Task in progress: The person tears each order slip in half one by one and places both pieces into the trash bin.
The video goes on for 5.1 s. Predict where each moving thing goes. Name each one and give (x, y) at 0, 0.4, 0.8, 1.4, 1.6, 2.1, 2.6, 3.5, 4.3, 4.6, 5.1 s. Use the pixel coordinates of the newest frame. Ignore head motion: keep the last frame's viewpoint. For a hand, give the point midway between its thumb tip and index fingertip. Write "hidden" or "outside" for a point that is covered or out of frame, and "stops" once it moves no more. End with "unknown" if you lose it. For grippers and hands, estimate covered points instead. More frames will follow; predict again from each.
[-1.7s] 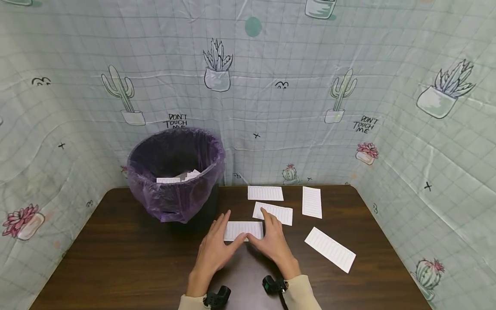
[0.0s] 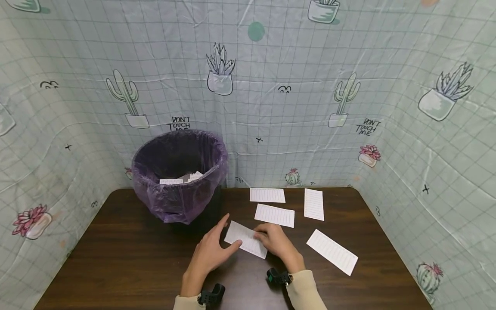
white order slip: (247, 239) (252, 246) (254, 252) (254, 254) (254, 254) (251, 253) (250, 257) (245, 250) (246, 243) stops
left hand: (238, 225) (245, 229) (251, 233) (252, 239) (252, 241) (251, 240) (249, 242) (244, 238) stops
right hand: (256, 233) (258, 236) (258, 240) (256, 241) (254, 241) (252, 239) (251, 242) (253, 238) (259, 236) stops

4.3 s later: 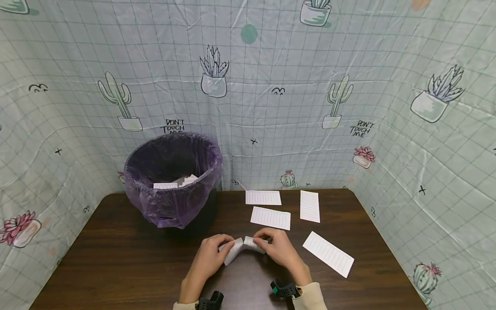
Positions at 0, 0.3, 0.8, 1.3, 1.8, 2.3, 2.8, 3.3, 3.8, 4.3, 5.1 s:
white order slip: (243, 245) (243, 246) (244, 246) (244, 246) (247, 246) (249, 248) (249, 247) (251, 245) (254, 245) (258, 244) (263, 242)
right hand: (255, 238) (255, 238) (256, 238) (257, 238) (261, 236) (262, 234) (264, 233) (264, 232) (266, 232) (267, 232) (271, 230)

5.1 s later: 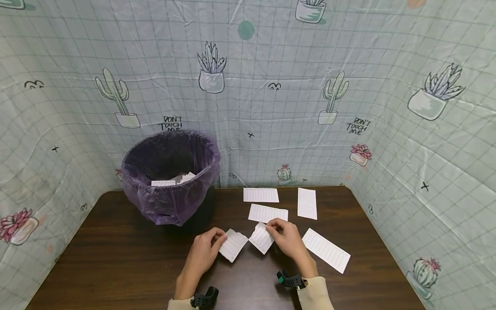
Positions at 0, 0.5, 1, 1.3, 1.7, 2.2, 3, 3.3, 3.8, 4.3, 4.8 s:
white order slip: (261, 239) (266, 237) (267, 230) (263, 220) (256, 204) (242, 178) (206, 157) (200, 151) (193, 145) (192, 148) (193, 155)
torn half of white order slip: (233, 245) (228, 241) (232, 235) (235, 224) (230, 213) (205, 184) (168, 161) (169, 156) (167, 163) (161, 164) (156, 159)
left hand: (229, 235) (224, 233) (229, 229) (231, 219) (225, 207) (198, 183) (158, 158) (158, 157) (159, 159) (154, 155) (153, 154)
right hand: (268, 227) (272, 224) (273, 218) (268, 208) (261, 193) (247, 167) (212, 146) (205, 140) (199, 135) (197, 139) (197, 147)

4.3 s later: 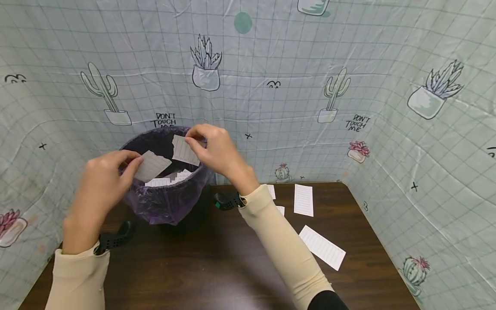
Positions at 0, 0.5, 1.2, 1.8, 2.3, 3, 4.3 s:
left hand: (145, 157) (143, 156) (141, 156) (139, 161) (148, 160) (198, 188) (221, 223)
right hand: (190, 140) (191, 148) (191, 148) (188, 146) (191, 144) (233, 157) (271, 198)

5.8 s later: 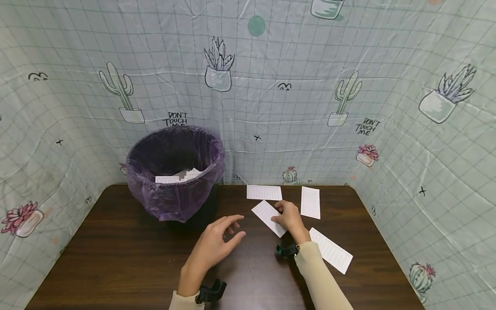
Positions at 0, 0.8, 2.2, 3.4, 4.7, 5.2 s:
white order slip: (270, 218) (263, 221) (241, 246) (239, 246) (239, 243) (241, 241)
left hand: (246, 225) (246, 228) (241, 231) (238, 235) (233, 233) (232, 234)
right hand: (275, 211) (269, 216) (241, 237) (241, 234) (250, 229) (252, 230)

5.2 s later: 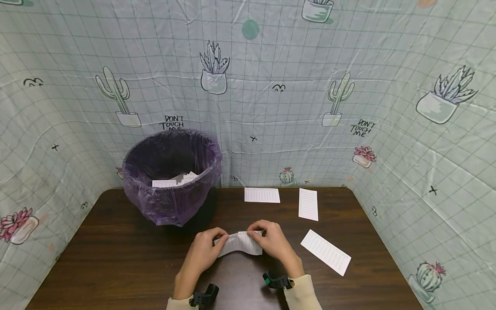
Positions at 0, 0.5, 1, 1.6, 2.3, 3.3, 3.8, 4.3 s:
white order slip: (239, 243) (239, 243) (240, 241) (241, 241) (244, 237) (258, 236) (260, 235) (260, 231)
left hand: (231, 236) (230, 234) (226, 233) (224, 232) (221, 231) (214, 228) (214, 230) (221, 230)
right hand: (250, 231) (250, 231) (254, 229) (255, 229) (257, 229) (263, 226) (264, 224) (264, 221)

